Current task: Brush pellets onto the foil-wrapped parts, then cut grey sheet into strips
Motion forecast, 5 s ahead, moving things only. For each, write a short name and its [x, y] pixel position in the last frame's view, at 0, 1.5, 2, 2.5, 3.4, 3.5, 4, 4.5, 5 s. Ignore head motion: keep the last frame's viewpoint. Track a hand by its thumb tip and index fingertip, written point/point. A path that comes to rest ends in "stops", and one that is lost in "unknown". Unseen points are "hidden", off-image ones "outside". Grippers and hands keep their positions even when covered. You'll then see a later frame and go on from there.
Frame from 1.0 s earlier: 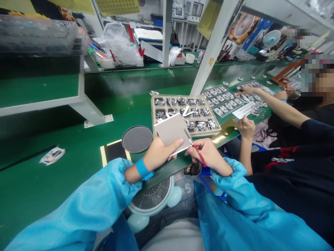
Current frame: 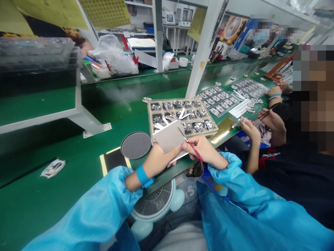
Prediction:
grey sheet with white backing: [171, 139] [175, 129] [186, 123] [188, 132] [195, 147] [192, 146] [187, 131] [169, 123] [171, 125]
red-handled scissors: [190, 144] [192, 124] [203, 118] [206, 127] [211, 140] [209, 140] [207, 127] [201, 134] [191, 148]
small white foil-wrapped part: hidden hidden hidden [58, 140] [70, 144] stops
small white foil-wrapped part: hidden hidden hidden hidden [134, 106] [128, 114] [117, 129] stops
left hand: [183, 146]/[181, 151] [187, 137]/[186, 140] unknown
right hand: [179, 147]/[188, 156] [181, 128]/[186, 128] [188, 123]/[193, 121] [191, 132]/[195, 128] [198, 146]/[200, 146] [196, 144]/[199, 144] [194, 130]/[195, 132] [194, 136]/[193, 143] [185, 152]/[188, 158]

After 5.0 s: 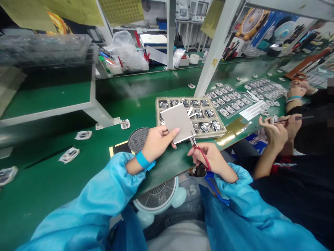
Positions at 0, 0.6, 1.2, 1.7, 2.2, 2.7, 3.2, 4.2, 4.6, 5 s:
grey sheet with white backing: [177, 123] [178, 125] [179, 125] [181, 128] [180, 130] [181, 132] [181, 137] [184, 131] [184, 132] [177, 126]
red-handled scissors: [197, 148] [198, 148] [199, 149] [200, 147] [199, 144] [198, 143] [197, 142] [196, 129] [196, 128] [203, 150]
left hand: [182, 129]/[176, 137] [181, 130]/[176, 140] [181, 132]/[177, 142] [183, 135]/[180, 146] [184, 137]/[180, 148] [185, 133]/[177, 142] [185, 136]/[177, 146] [189, 131]/[181, 140] [189, 131]/[182, 140] [181, 126]/[175, 136]
right hand: [190, 151]/[193, 157] [192, 152]/[194, 158] [192, 153]/[194, 158] [191, 150]/[195, 158] [189, 147]/[190, 153] [188, 148]/[192, 153] [186, 145]/[195, 153] [186, 128]/[193, 141] [185, 126]/[194, 138] [194, 157]/[197, 159]

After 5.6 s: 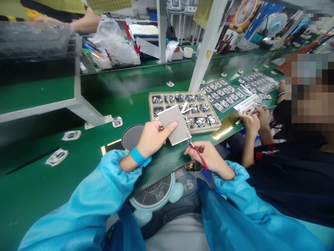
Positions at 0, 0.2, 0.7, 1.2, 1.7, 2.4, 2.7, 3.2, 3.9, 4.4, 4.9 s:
grey sheet with white backing: [174, 125] [175, 125] [175, 126] [177, 129] [177, 132] [181, 136] [181, 135] [180, 136] [181, 136] [184, 146] [181, 146]
red-handled scissors: [194, 148] [194, 148] [193, 146] [194, 144] [193, 140] [192, 135] [193, 135] [194, 135] [196, 139] [212, 130] [207, 133]
left hand: [178, 124]/[170, 136] [177, 124]/[170, 136] [180, 126]/[170, 139] [184, 129]/[173, 141] [183, 131]/[174, 143] [187, 134]/[175, 146] [187, 132]/[174, 147] [188, 134]/[178, 144] [186, 135]/[182, 144] [190, 144]/[189, 147] [185, 138]/[184, 141]
right hand: [187, 151]/[191, 158] [186, 152]/[190, 158] [185, 150]/[190, 158] [184, 147]/[188, 155] [182, 144]/[192, 153] [182, 139]/[188, 145] [182, 136]/[186, 144] [183, 141]/[193, 144] [187, 144]/[193, 149] [193, 134]/[198, 131] [189, 137]/[195, 132]

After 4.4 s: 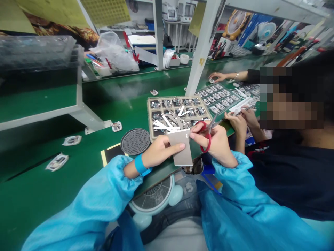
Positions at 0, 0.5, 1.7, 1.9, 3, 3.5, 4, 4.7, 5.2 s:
grey sheet with white backing: [181, 147] [178, 148] [176, 147] [177, 147] [179, 148] [177, 142] [172, 122] [175, 126] [175, 126]
red-handled scissors: [207, 132] [203, 134] [189, 147] [189, 147] [191, 145] [188, 138] [187, 121] [191, 149] [190, 149]
left hand: [186, 145]/[185, 148] [182, 140]/[181, 143] [182, 137]/[179, 143] [182, 137]/[177, 148] [183, 137]/[177, 150] [180, 131]/[174, 143] [177, 127]/[171, 131] [178, 131]/[173, 137] [177, 131]/[172, 138]
right hand: [189, 136]/[194, 133] [185, 138]/[191, 134] [179, 153]/[186, 157] [179, 152]/[188, 156] [179, 146]/[190, 154] [175, 139]/[184, 149] [175, 124]/[181, 126] [183, 153]/[186, 160] [183, 153]/[186, 160]

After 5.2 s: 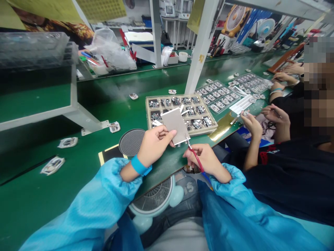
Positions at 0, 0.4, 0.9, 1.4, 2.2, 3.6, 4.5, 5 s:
grey sheet with white backing: [175, 126] [175, 126] [175, 128] [178, 133] [178, 138] [173, 133] [174, 133] [174, 123]
red-handled scissors: [191, 150] [191, 149] [191, 149] [193, 147] [192, 147] [183, 131] [185, 126] [202, 130]
left hand: [177, 131]/[172, 139] [177, 131]/[171, 139] [179, 132]/[172, 141] [184, 137]/[177, 144] [186, 140]/[181, 144] [180, 129]/[175, 136] [179, 128]/[177, 136] [181, 130]/[174, 138]
right hand: [183, 153]/[187, 161] [183, 154]/[187, 161] [182, 154]/[189, 160] [183, 151]/[188, 158] [183, 154]/[191, 159] [172, 135]/[180, 142] [174, 126]/[182, 138] [187, 131]/[189, 134]

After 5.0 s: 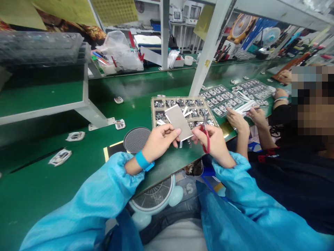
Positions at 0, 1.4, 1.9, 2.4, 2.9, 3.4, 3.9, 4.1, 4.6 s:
grey sheet with white backing: [178, 123] [180, 127] [183, 132] [185, 136] [185, 142] [185, 142] [187, 145] [186, 143] [176, 126]
red-handled scissors: [205, 131] [196, 152] [197, 151] [197, 148] [195, 151] [194, 147] [195, 144] [193, 141] [187, 123]
left hand: [185, 130]/[178, 138] [183, 135]/[179, 143] [186, 140]/[181, 147] [190, 146]/[183, 151] [190, 143]/[184, 150] [192, 144]/[185, 152] [194, 146]/[182, 154] [193, 143]/[179, 153] [182, 125]/[173, 134]
right hand: [191, 131]/[192, 135] [186, 157]/[194, 163] [186, 154]/[190, 161] [186, 152]/[191, 160] [185, 155]/[189, 160] [186, 148]/[188, 158] [185, 144]/[191, 156] [183, 142]/[192, 152] [177, 125]/[186, 135]

